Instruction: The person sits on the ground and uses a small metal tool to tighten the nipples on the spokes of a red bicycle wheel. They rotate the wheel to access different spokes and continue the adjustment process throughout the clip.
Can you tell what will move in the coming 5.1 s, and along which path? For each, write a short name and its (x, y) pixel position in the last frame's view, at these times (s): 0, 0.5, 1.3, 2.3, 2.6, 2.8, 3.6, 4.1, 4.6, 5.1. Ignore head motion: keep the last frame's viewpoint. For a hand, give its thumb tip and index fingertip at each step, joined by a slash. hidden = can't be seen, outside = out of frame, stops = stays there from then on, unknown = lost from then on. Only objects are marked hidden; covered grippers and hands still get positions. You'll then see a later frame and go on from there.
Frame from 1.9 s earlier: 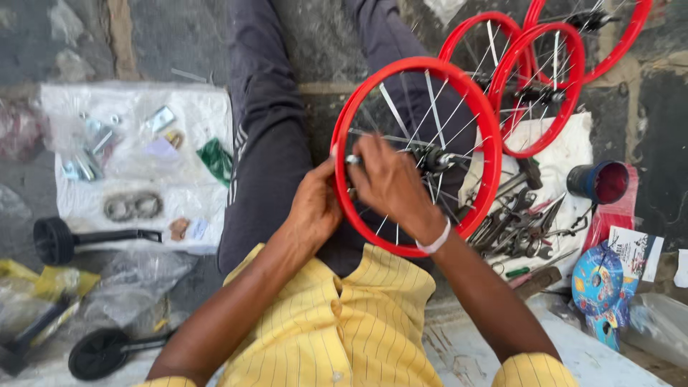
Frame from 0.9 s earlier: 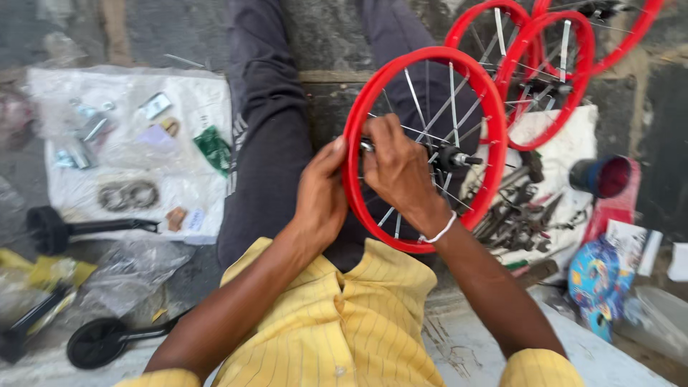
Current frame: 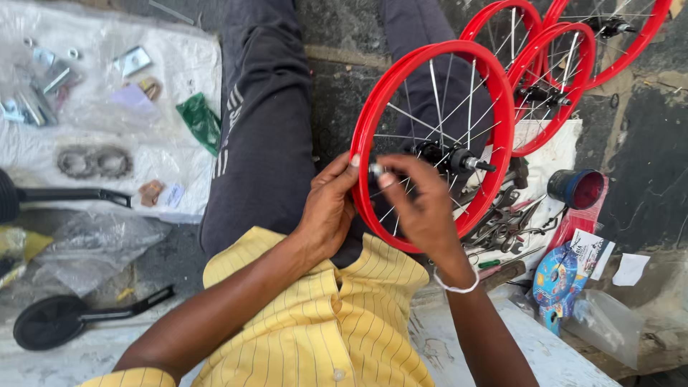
red spoked bicycle wheel: (432, 146) (427, 148) (433, 151) (438, 151) (438, 155) (433, 154) (444, 141) (446, 143) (447, 141) (438, 147)
small round metal spoke wrench: (376, 171) (374, 170) (381, 168) (388, 163) (388, 173) (382, 165) (398, 140) (394, 152) (393, 149) (385, 149)
left hand: (356, 160)/(368, 150) (351, 158)/(364, 147) (355, 159)/(366, 161) (364, 152)/(382, 155) (364, 153)/(384, 154) (362, 152)/(376, 150) (361, 166)/(362, 137) (357, 142)/(365, 145) (360, 142)/(371, 148) (352, 142)/(361, 150)
right hand: (373, 165)/(373, 147) (388, 174)/(392, 150) (377, 177)/(394, 163) (387, 177)/(396, 165) (380, 178)/(390, 160) (381, 177)/(393, 164) (402, 142)/(410, 144) (388, 167)/(404, 149) (392, 157)/(401, 132) (380, 155)/(398, 137)

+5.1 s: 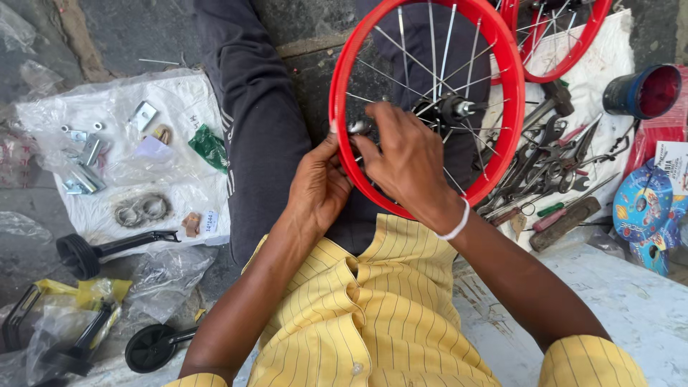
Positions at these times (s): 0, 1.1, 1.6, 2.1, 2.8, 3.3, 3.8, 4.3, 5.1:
small round metal spoke wrench: (359, 127) (358, 124) (355, 131) (359, 130) (358, 130) (357, 129) (355, 127) (356, 124) (363, 107)
left hand: (333, 130)/(347, 134) (334, 127)/(344, 123) (332, 130)/(344, 129) (334, 132)/(343, 124) (333, 133)/(345, 124) (334, 132)/(343, 123) (339, 127)/(349, 123) (336, 127)/(347, 125) (353, 152)/(362, 132)
right hand: (357, 135)/(369, 110) (356, 133)/(369, 112) (360, 141)/(366, 114) (357, 140)/(361, 118) (356, 152)/(358, 116) (361, 142)/(363, 133) (358, 135)/(368, 120) (362, 138)/(373, 120) (357, 111)/(363, 109)

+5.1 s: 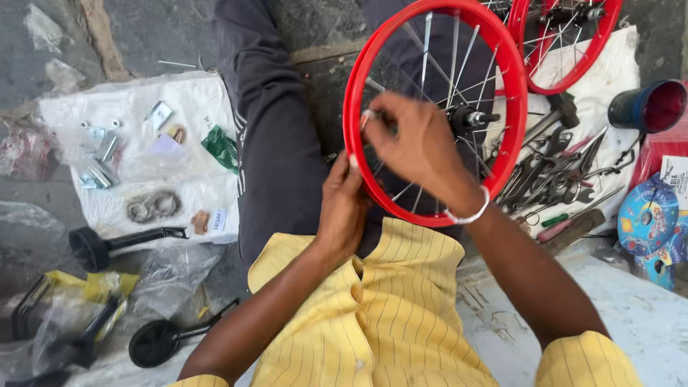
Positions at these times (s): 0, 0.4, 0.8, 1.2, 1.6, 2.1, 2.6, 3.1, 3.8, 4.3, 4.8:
red spoked bicycle wheel: (435, 112) (432, 114) (427, 119) (426, 115) (428, 125) (432, 128) (436, 123) (426, 117) (433, 124) (430, 122) (375, 62)
small round metal spoke wrench: (368, 118) (372, 103) (354, 134) (355, 135) (354, 139) (367, 135) (371, 135) (365, 129) (361, 136) (316, 115) (316, 115)
left hand: (357, 161)/(367, 142) (352, 135)/(376, 143) (342, 130)/(357, 136) (344, 130)/(355, 133) (345, 129)/(359, 123) (347, 133)/(358, 130) (351, 137)/(362, 125) (344, 154)/(349, 133) (339, 136)/(351, 141) (338, 134)/(352, 128) (256, 75)/(279, 61)
right hand: (362, 122)/(368, 120) (372, 106)/(374, 108) (370, 139)/(369, 110) (375, 134)/(375, 120) (362, 149)/(370, 135) (362, 150)/(367, 122) (374, 139)/(374, 122) (364, 144)/(373, 129) (363, 147)/(365, 119) (366, 150)/(362, 129) (349, 236)/(337, 224)

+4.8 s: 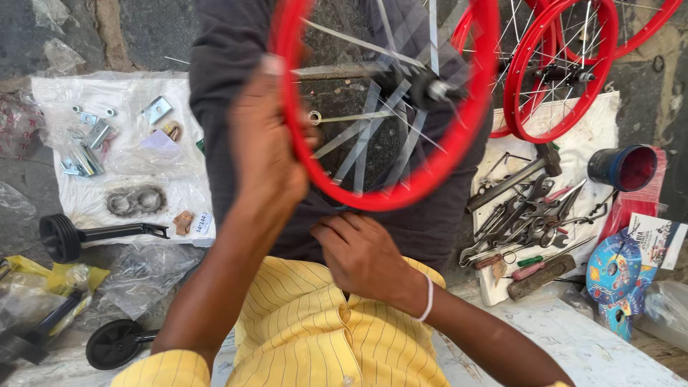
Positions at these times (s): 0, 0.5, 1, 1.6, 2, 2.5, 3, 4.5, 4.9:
red spoked bicycle wheel: (387, 75) (82, 87) (444, 112) (411, 148) (413, 147) (415, 155) (420, 153) (420, 146) (423, 156)
small round metal spoke wrench: (314, 117) (321, 123) (687, 147) (356, 142) (345, 139) (335, 142) (351, 142) (347, 156) (350, 155)
left hand: (270, 67)/(293, 58) (94, 248)/(58, 182) (323, 145)/(339, 124) (321, 142)/(339, 138) (323, 143)/(335, 145) (331, 144)/(346, 147) (332, 145)/(344, 147) (343, 150)/(357, 151) (344, 146)/(357, 143)
right hand: (334, 241)/(325, 227) (326, 136)/(328, 122) (647, 158)/(655, 149) (354, 164)/(366, 140) (355, 159)/(357, 137) (347, 163)/(351, 147) (356, 158)/(361, 141) (362, 173)/(371, 159) (352, 167)/(361, 155)

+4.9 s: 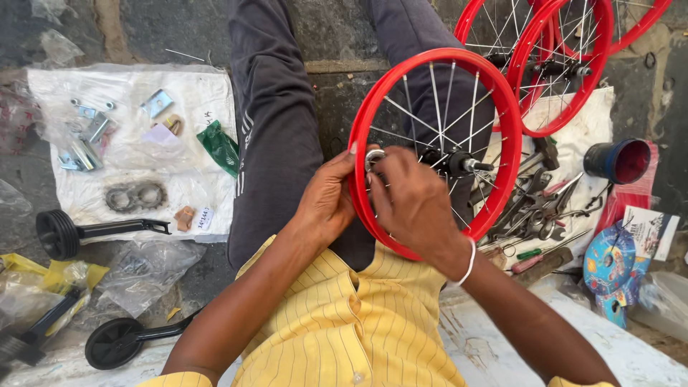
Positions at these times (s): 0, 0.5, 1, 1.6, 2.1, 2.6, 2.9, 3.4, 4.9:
red spoked bicycle wheel: (434, 154) (430, 146) (434, 134) (433, 132) (436, 136) (439, 138) (438, 130) (432, 129) (432, 133)
small round metal spoke wrench: (375, 159) (376, 142) (380, 147) (369, 147) (372, 144) (377, 142) (376, 129) (371, 135) (374, 135)
left hand: (354, 144)/(367, 140) (350, 146)/(360, 130) (347, 142)/(361, 149) (350, 142)/(362, 148) (349, 145)/(359, 147) (351, 136)/(369, 136) (351, 161)/(360, 140) (344, 130)/(361, 129) (345, 128)/(361, 138)
right hand: (368, 167)/(377, 155) (379, 141)/(390, 129) (377, 165)/(384, 149) (375, 164)/(384, 153) (375, 155)/(386, 140) (372, 154)/(382, 137) (377, 132)/(381, 133) (379, 153)/(380, 131) (371, 160)/(371, 118)

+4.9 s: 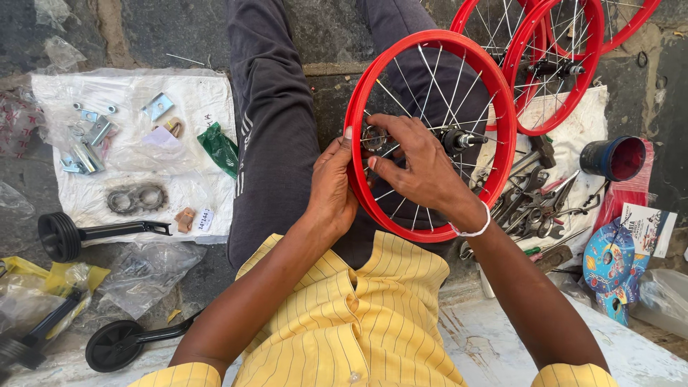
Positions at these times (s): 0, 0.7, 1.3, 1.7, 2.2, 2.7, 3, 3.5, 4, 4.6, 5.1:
small round metal spoke wrench: (374, 138) (377, 140) (378, 143) (368, 142) (375, 125) (377, 134) (374, 140) (370, 136) (377, 126) (374, 149) (373, 157)
left hand: (346, 132)/(362, 142) (358, 140)/(373, 133) (355, 140)/(366, 137) (351, 131)/(360, 133) (347, 157)/(347, 133) (352, 134)/(360, 124) (351, 138)/(359, 148) (349, 127)/(360, 133) (345, 121)/(362, 120) (346, 146)/(359, 140) (359, 144)/(373, 137)
right hand: (371, 163)/(371, 122) (373, 152)/(381, 137) (372, 154)/(378, 138) (372, 151)/(380, 136) (376, 134)/(381, 132) (376, 157)/(372, 123) (370, 160)/(362, 141) (377, 141)/(388, 126) (366, 137)/(376, 130) (372, 170)/(373, 132) (376, 166)/(382, 145)

